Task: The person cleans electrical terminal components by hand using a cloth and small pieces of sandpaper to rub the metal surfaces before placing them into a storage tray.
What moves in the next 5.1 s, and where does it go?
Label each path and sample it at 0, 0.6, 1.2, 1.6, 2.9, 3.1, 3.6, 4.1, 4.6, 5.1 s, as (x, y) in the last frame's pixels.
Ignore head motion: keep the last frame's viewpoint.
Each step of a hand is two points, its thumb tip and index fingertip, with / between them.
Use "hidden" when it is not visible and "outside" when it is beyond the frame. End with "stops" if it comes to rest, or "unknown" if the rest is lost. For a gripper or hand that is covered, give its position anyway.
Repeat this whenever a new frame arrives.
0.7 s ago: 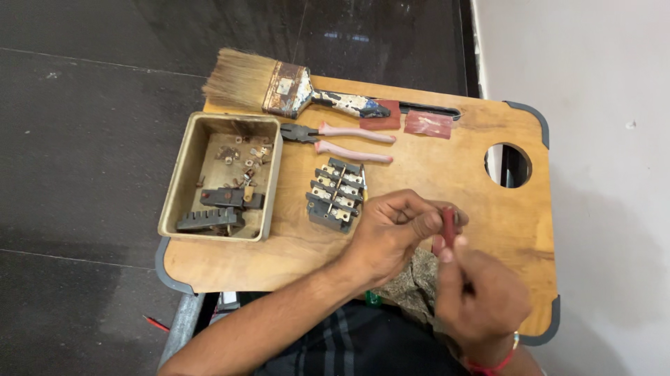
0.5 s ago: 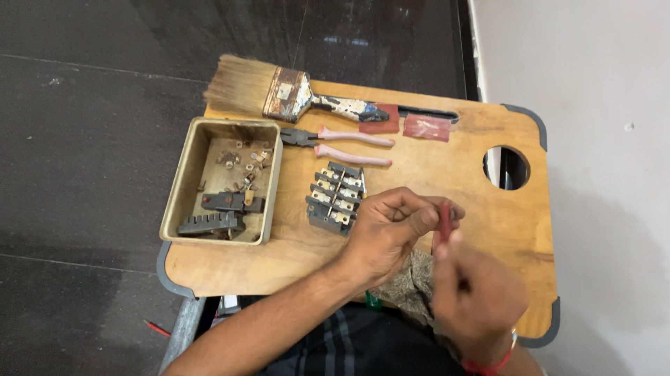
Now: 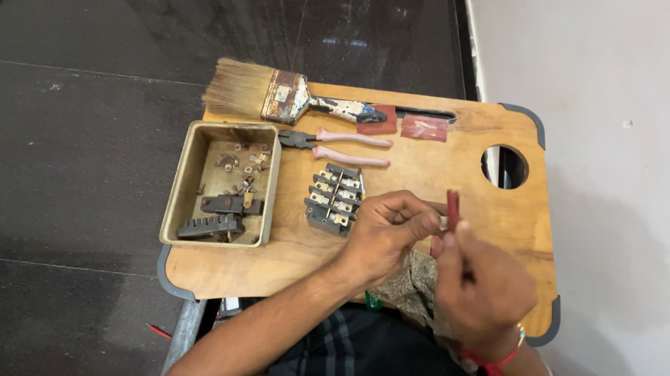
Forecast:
folded red sandpaper strip: (452, 210) (448, 207) (460, 188) (453, 198) (456, 198) (457, 191) (455, 205) (455, 198) (467, 214) (447, 195)
small metal terminal contact: (443, 222) (456, 204) (449, 194) (459, 193) (461, 200) (449, 207) (445, 208) (445, 210) (448, 199) (453, 181)
left hand: (432, 222)/(438, 221) (434, 201)/(441, 204) (435, 188)/(442, 194) (435, 189)/(443, 192) (439, 190)/(446, 197) (443, 194)/(448, 200) (439, 191)/(444, 199) (441, 198)/(444, 203) (439, 198)/(446, 202) (431, 186)/(438, 186)
right hand: (448, 241)/(460, 233) (446, 229)/(456, 221) (448, 215)/(460, 212) (447, 213)/(454, 221) (451, 222)/(461, 214) (454, 221)/(463, 206) (452, 233)/(461, 221) (456, 235)/(464, 231) (468, 236)/(476, 231) (438, 220)/(451, 215)

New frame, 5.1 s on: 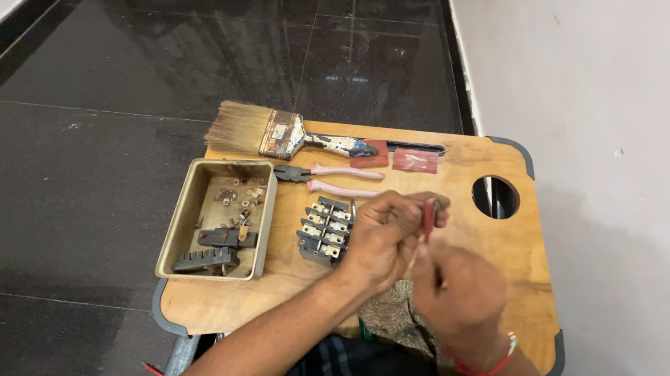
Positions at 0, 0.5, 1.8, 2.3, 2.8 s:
small metal terminal contact: (434, 206) (432, 217) (425, 216) hidden hidden
left hand: (414, 212)/(421, 212) (410, 220)/(417, 220) (415, 220)/(420, 220) (423, 222)/(432, 225) (422, 219)/(431, 222)
right hand: (422, 244)/(433, 240) (422, 243)/(432, 236) (429, 231)/(443, 228) (430, 237)/(444, 241) (428, 235)/(440, 235)

